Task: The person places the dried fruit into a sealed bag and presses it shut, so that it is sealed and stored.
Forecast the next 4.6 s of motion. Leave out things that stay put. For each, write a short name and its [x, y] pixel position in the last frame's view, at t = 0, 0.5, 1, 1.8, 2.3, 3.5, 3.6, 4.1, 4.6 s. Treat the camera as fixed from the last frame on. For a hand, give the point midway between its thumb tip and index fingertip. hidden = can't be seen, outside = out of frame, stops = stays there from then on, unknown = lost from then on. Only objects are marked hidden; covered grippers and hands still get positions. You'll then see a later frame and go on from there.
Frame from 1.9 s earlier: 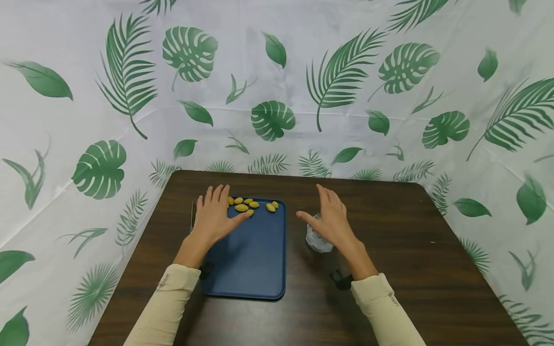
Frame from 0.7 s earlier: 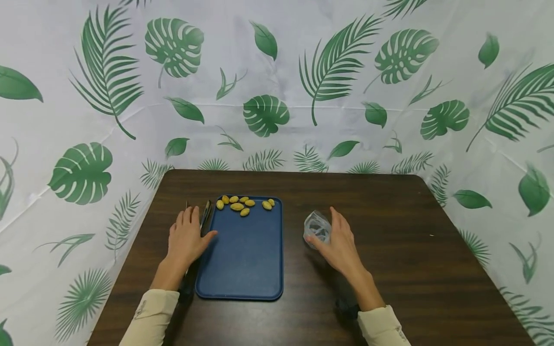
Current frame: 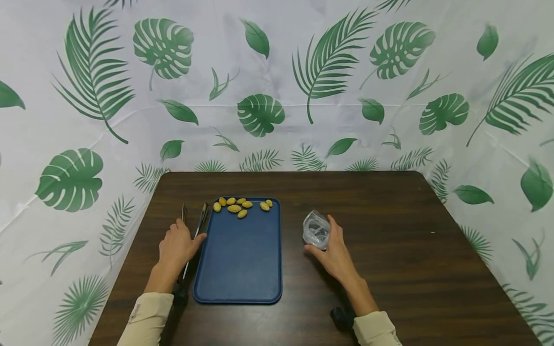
metal tongs: [190, 236] [186, 234] [180, 229] [183, 224] [186, 224] [190, 223] stops
left hand: [194, 227] [188, 234] [184, 222] [190, 219] [195, 221] [202, 216] stops

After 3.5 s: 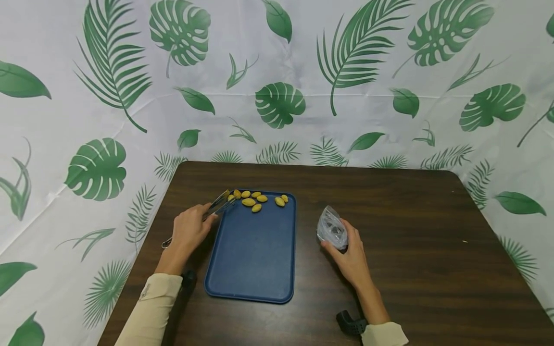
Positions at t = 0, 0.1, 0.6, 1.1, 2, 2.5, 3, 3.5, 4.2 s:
metal tongs: [203, 218] [203, 218] [203, 218] [203, 218] [214, 220] [218, 219] [223, 220] [232, 223] [250, 225]
yellow oval dried fruit: [230, 198] [230, 198] [232, 199] [231, 198] [243, 197] [251, 198] [257, 199] [266, 203] [286, 209]
left hand: [216, 209] [216, 209] [218, 209] [217, 210] [228, 212] [234, 212] [240, 213] [250, 217] [268, 221]

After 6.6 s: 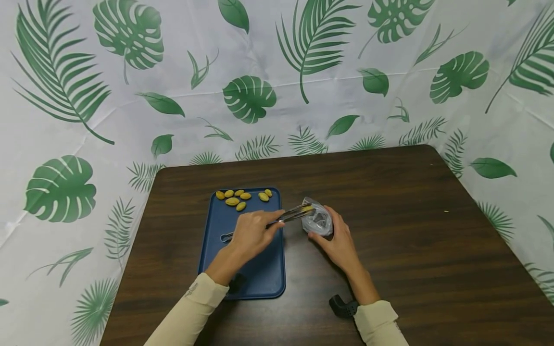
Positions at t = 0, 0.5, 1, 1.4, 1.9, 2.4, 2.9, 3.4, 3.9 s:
metal tongs: [269, 222] [274, 222] [273, 220] [264, 221] [253, 223] [245, 225] [240, 225] [235, 226] [230, 226]
left hand: [288, 218] [292, 218] [289, 217] [281, 216] [269, 218] [261, 217] [257, 219] [251, 219] [245, 217]

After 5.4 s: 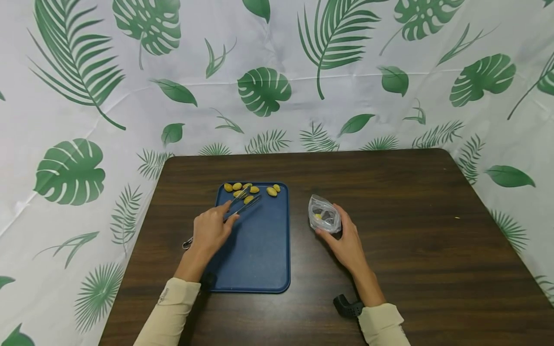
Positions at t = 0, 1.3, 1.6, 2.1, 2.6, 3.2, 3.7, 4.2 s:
metal tongs: [224, 218] [222, 220] [219, 217] [219, 215] [221, 214] [225, 214] [233, 215] [240, 214]
yellow oval dried fruit: [248, 200] [249, 198] [247, 195] [248, 192] [253, 189] [257, 187] [267, 189] [275, 190]
left hand: [238, 208] [235, 212] [234, 210] [233, 207] [236, 204] [241, 204] [249, 206] [256, 206]

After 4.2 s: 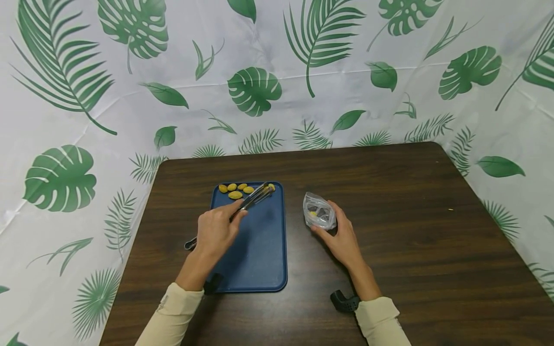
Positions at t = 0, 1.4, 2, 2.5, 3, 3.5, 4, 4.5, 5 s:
metal tongs: [233, 214] [251, 218] [259, 217] [265, 216] [273, 215] [276, 215] [274, 214] [264, 216] [254, 216]
yellow oval dried fruit: [267, 189] [287, 197] [296, 197] [302, 197] [310, 199] [313, 199] [324, 211] stops
left hand: [249, 206] [269, 211] [277, 211] [285, 210] [292, 210] [295, 210] [291, 210] [280, 210] [271, 209]

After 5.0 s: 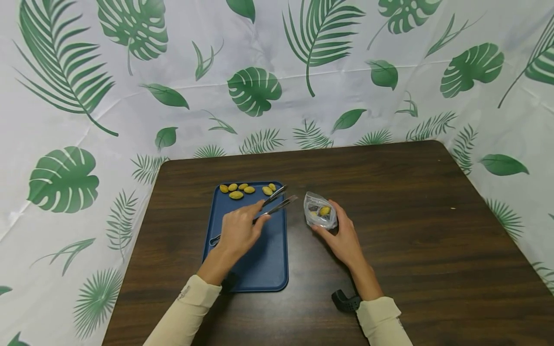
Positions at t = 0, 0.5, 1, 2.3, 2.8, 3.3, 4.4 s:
metal tongs: [255, 216] [246, 217] [238, 218] [222, 217] [220, 214] [216, 212] [212, 216]
left hand: [271, 209] [262, 209] [253, 209] [237, 207] [234, 205] [230, 204] [225, 207]

